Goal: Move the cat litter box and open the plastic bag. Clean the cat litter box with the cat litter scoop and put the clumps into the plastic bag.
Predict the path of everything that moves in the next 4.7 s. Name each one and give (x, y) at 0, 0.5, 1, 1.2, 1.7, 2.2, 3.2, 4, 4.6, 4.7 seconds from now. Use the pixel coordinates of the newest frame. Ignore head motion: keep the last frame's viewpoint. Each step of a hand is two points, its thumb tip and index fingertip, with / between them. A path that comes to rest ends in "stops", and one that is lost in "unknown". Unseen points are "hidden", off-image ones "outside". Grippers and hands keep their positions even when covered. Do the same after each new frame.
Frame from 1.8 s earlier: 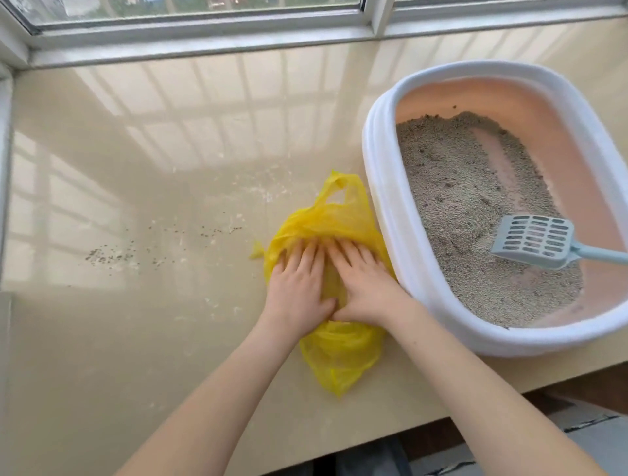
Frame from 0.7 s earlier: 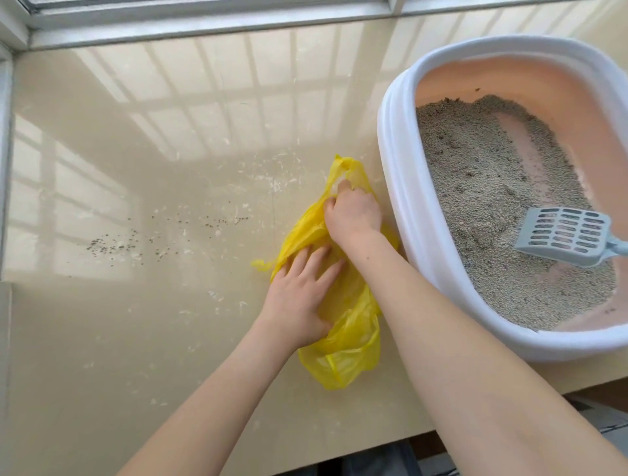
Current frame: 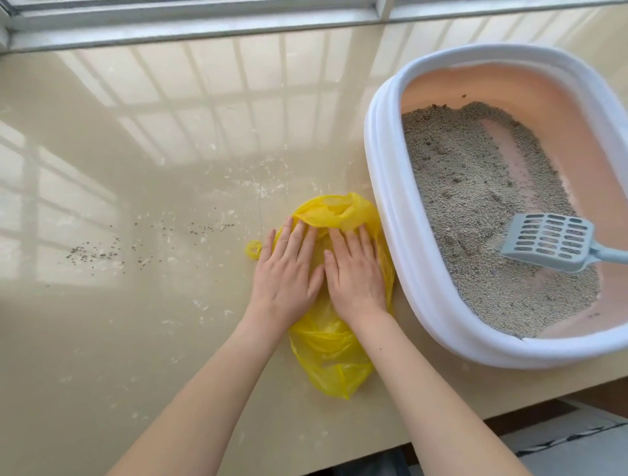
yellow plastic bag: (326, 294) (317, 283) stops
light blue litter scoop: (561, 243) (561, 243) (553, 243) (546, 243) (538, 237) (559, 242) (478, 297) (537, 252) (526, 227) (533, 219)
white and orange litter box: (505, 206) (505, 206) (505, 206) (505, 206) (520, 212) (538, 256) (543, 276) stops
left hand: (321, 264)/(308, 231) (387, 229)/(381, 195) (465, 215)/(447, 180) (440, 233)/(440, 194) (410, 243)/(398, 176) (433, 299)/(420, 230) (451, 289)/(467, 233) (449, 220)/(455, 200) (447, 217)/(453, 211) (446, 218)/(452, 208)
right hand: (329, 249)/(333, 228) (399, 206)/(384, 180) (595, 251)/(580, 192) (625, 239)/(604, 213) (601, 237)/(572, 204) outside (519, 287)/(539, 300) (593, 267)/(617, 303) (586, 245)/(582, 269) (587, 243)/(583, 267)

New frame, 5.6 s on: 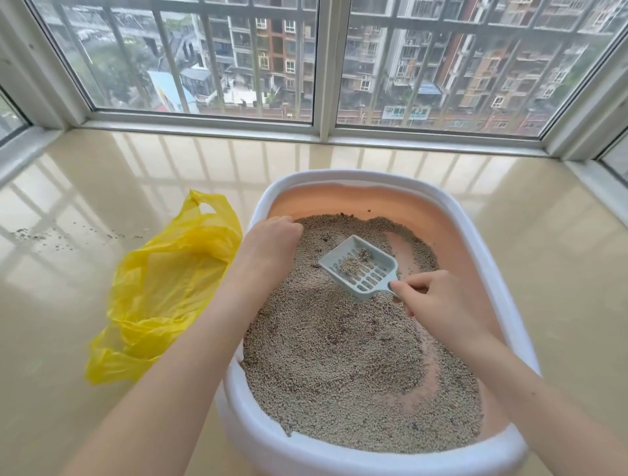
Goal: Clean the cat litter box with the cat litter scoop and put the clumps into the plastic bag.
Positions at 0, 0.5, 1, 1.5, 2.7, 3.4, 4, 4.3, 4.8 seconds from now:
light blue litter scoop: (367, 269) (305, 215) (177, 247) (175, 262) (401, 265) (405, 301) (363, 287) (367, 276) (360, 274)
left hand: (281, 234)/(300, 231) (275, 283)/(276, 292) (274, 276)/(282, 282) (276, 275)/(288, 284) (283, 272)/(296, 284) (285, 259)/(292, 273) stops
right hand: (390, 281)/(389, 305) (334, 223)/(338, 249) (206, 233)/(224, 246) (194, 233)/(195, 237) (424, 270)/(446, 279) (426, 301)/(455, 295) (368, 294)/(371, 314) (378, 285)/(385, 308) (381, 286)/(381, 305)

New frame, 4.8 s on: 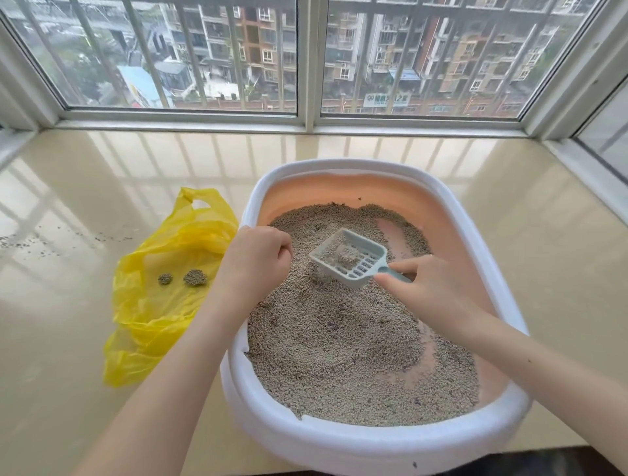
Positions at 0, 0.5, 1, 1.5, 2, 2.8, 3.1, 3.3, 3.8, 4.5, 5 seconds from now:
light blue litter scoop: (357, 260) (357, 260) (364, 281) (328, 276) (330, 256) (357, 250) (359, 253) (363, 248) (347, 240) (202, 234) (184, 253)
left hand: (278, 249)/(288, 260) (278, 249)/(286, 260) (278, 248)/(285, 258) (279, 247)/(284, 258) (277, 244)/(288, 254) (277, 245)/(288, 255) (277, 246)/(289, 256) (277, 245)/(290, 256) (276, 249)/(283, 259) (282, 318)/(275, 335) (273, 309)/(251, 340)
right hand: (378, 271)/(379, 289) (380, 271)/(387, 293) (387, 288)/(403, 306) (344, 280)/(361, 294) (343, 269)/(345, 285) (378, 270)/(387, 293) (380, 268)/(389, 290) (382, 267)/(386, 286) (369, 257)/(371, 272) (230, 239)/(258, 247) (205, 236)/(217, 240)

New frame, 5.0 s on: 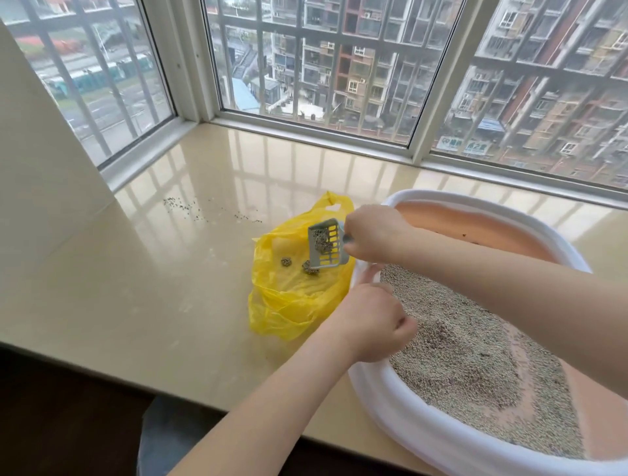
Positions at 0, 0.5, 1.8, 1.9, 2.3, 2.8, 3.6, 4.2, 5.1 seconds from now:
light blue litter scoop: (331, 243) (330, 233) (487, 276) (474, 272) (433, 270) (441, 262) (488, 295) (477, 273) (442, 248)
left hand: (408, 308)/(385, 329) (412, 308)/(386, 331) (448, 231)/(453, 218) (442, 222)/(451, 212) (418, 218)/(428, 213) (426, 236)/(431, 235) (446, 257)/(452, 255) (437, 256)/(443, 256) (440, 259)/(444, 265)
right hand: (350, 234)/(362, 239) (350, 226)/(359, 234) (506, 275)/(530, 282) (489, 270)/(504, 272) (438, 273)/(441, 281) (452, 277)/(446, 289) (509, 316)/(503, 330) (495, 283)/(509, 301) (449, 263)/(445, 282)

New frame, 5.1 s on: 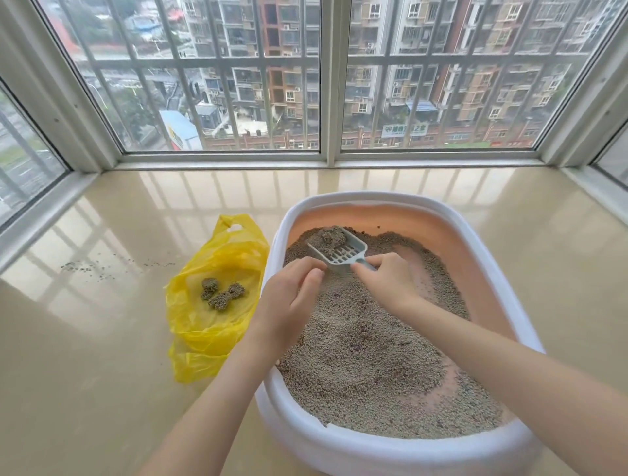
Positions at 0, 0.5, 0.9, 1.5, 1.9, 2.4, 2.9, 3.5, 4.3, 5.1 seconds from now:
light blue litter scoop: (342, 249) (380, 288) (377, 284) (377, 284) (373, 269) (275, 234) (225, 273) (217, 267) (243, 237) (381, 286)
left hand: (317, 269)/(329, 271) (312, 268)/(322, 270) (312, 268)/(322, 272) (313, 268)/(322, 277) (313, 269)/(322, 276) (321, 290)/(322, 300) (320, 294)/(326, 300) (316, 290)/(304, 302) (324, 296)/(327, 304) (299, 272)/(315, 285)
right hand: (352, 263)/(354, 281) (397, 305)/(409, 331) (397, 306)/(394, 318) (398, 305)/(400, 315) (394, 287)/(393, 298) (299, 245)/(319, 252) (250, 262)/(257, 252) (252, 240)/(243, 258) (265, 241)/(276, 248) (397, 286)/(400, 293)

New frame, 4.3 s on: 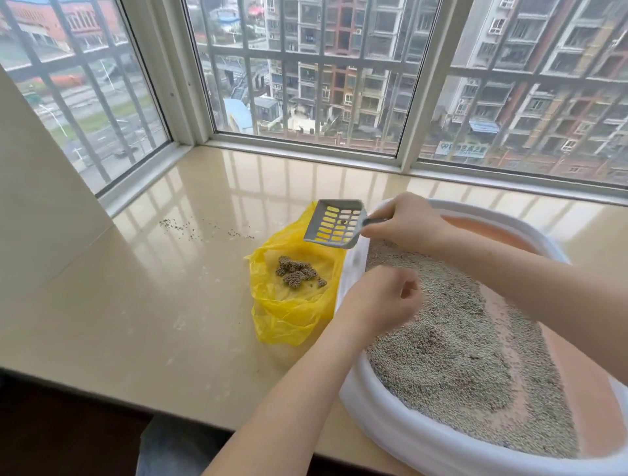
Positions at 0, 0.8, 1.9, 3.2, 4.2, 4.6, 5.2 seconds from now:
light blue litter scoop: (341, 223) (468, 295) (441, 333) (393, 318) (432, 304) (472, 340) (473, 360)
left hand: (412, 292)/(411, 300) (392, 265)/(404, 280) stops
right hand: (362, 230)/(370, 238) (488, 297)/(486, 305) (457, 334)/(456, 337) (409, 324)/(403, 322) (458, 319)/(450, 321) (500, 338)/(530, 354) (499, 350)/(529, 349)

